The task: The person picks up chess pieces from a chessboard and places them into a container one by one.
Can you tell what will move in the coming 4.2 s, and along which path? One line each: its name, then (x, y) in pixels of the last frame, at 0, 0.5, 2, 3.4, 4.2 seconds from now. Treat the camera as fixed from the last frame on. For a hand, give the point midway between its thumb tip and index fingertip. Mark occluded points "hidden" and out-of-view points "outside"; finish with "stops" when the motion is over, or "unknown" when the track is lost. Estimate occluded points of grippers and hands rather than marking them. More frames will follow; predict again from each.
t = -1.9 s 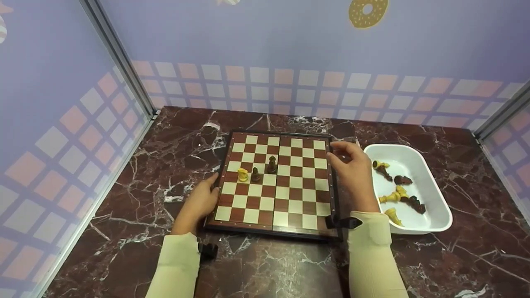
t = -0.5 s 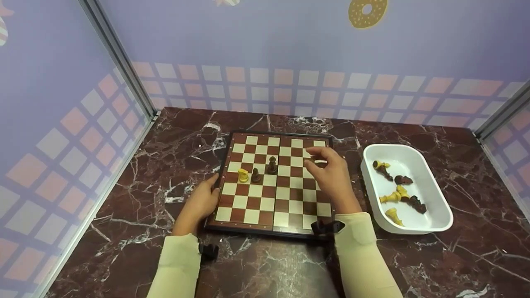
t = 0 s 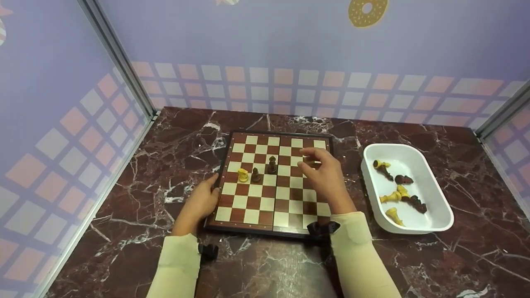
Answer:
right hand: (297, 154) (292, 156) (274, 155) (266, 157) (266, 154)

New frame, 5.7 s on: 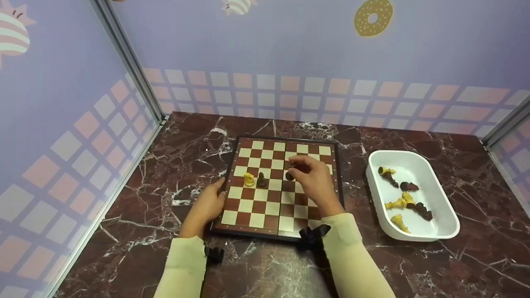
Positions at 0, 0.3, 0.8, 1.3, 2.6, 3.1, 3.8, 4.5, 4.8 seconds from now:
tall dark brown chess piece: (291, 172) (295, 172) (305, 171) (316, 169) (341, 163) (350, 163) (368, 163) (384, 166) (386, 168)
right hand: (286, 161) (290, 162) (300, 160) (311, 158) (336, 153) (347, 151) (365, 150) (383, 152) (386, 153)

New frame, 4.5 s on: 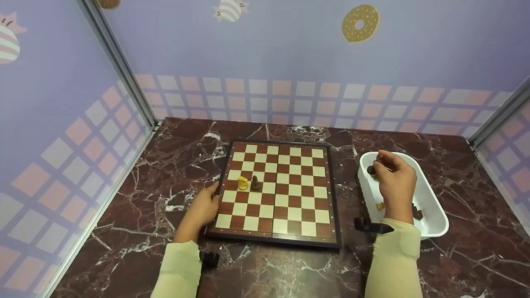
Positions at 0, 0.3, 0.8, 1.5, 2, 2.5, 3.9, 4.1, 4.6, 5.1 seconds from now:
tall dark brown chess piece: (374, 167) (376, 168) (384, 176) (396, 187) stops
right hand: (373, 153) (376, 154) (375, 154) (356, 151) (336, 152) (315, 155) (267, 163) (262, 165) (254, 170) (250, 175)

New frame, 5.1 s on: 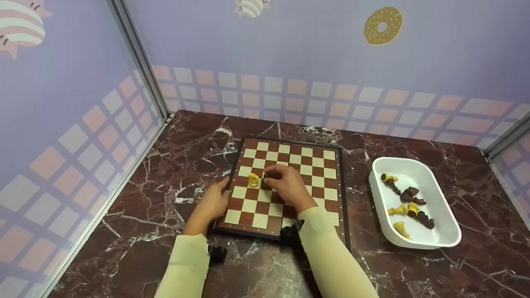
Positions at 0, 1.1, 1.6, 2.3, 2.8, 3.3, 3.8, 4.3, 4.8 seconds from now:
short dark brown chess piece: (267, 182) (270, 182) (279, 179) (293, 177) (310, 173) (324, 171) (338, 169) (353, 171) (365, 172)
right hand: (261, 172) (266, 170) (273, 171) (286, 167) (304, 164) (319, 162) (334, 159) (349, 160) (361, 161)

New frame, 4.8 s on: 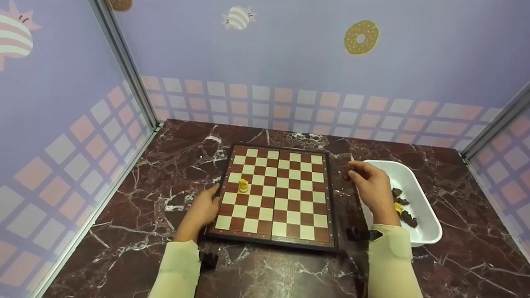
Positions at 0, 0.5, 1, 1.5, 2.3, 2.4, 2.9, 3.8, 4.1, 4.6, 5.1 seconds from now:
short dark brown chess piece: (350, 174) (360, 175) (366, 176) (369, 178) (373, 181) (372, 184) (371, 199) stops
right hand: (346, 164) (357, 165) (364, 166) (368, 167) (372, 170) (373, 171) (366, 170) (342, 167) (334, 166) (322, 164) (309, 166)

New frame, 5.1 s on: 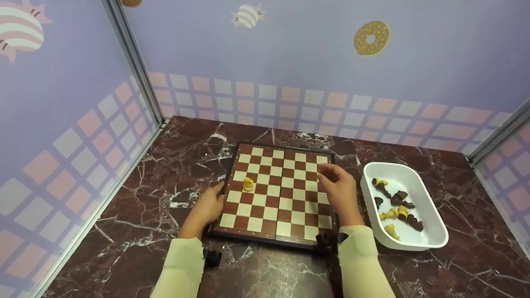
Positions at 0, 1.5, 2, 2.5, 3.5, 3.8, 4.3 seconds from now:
right hand: (315, 166) (283, 170) (274, 172) (267, 173) (252, 176) (249, 176) (244, 177)

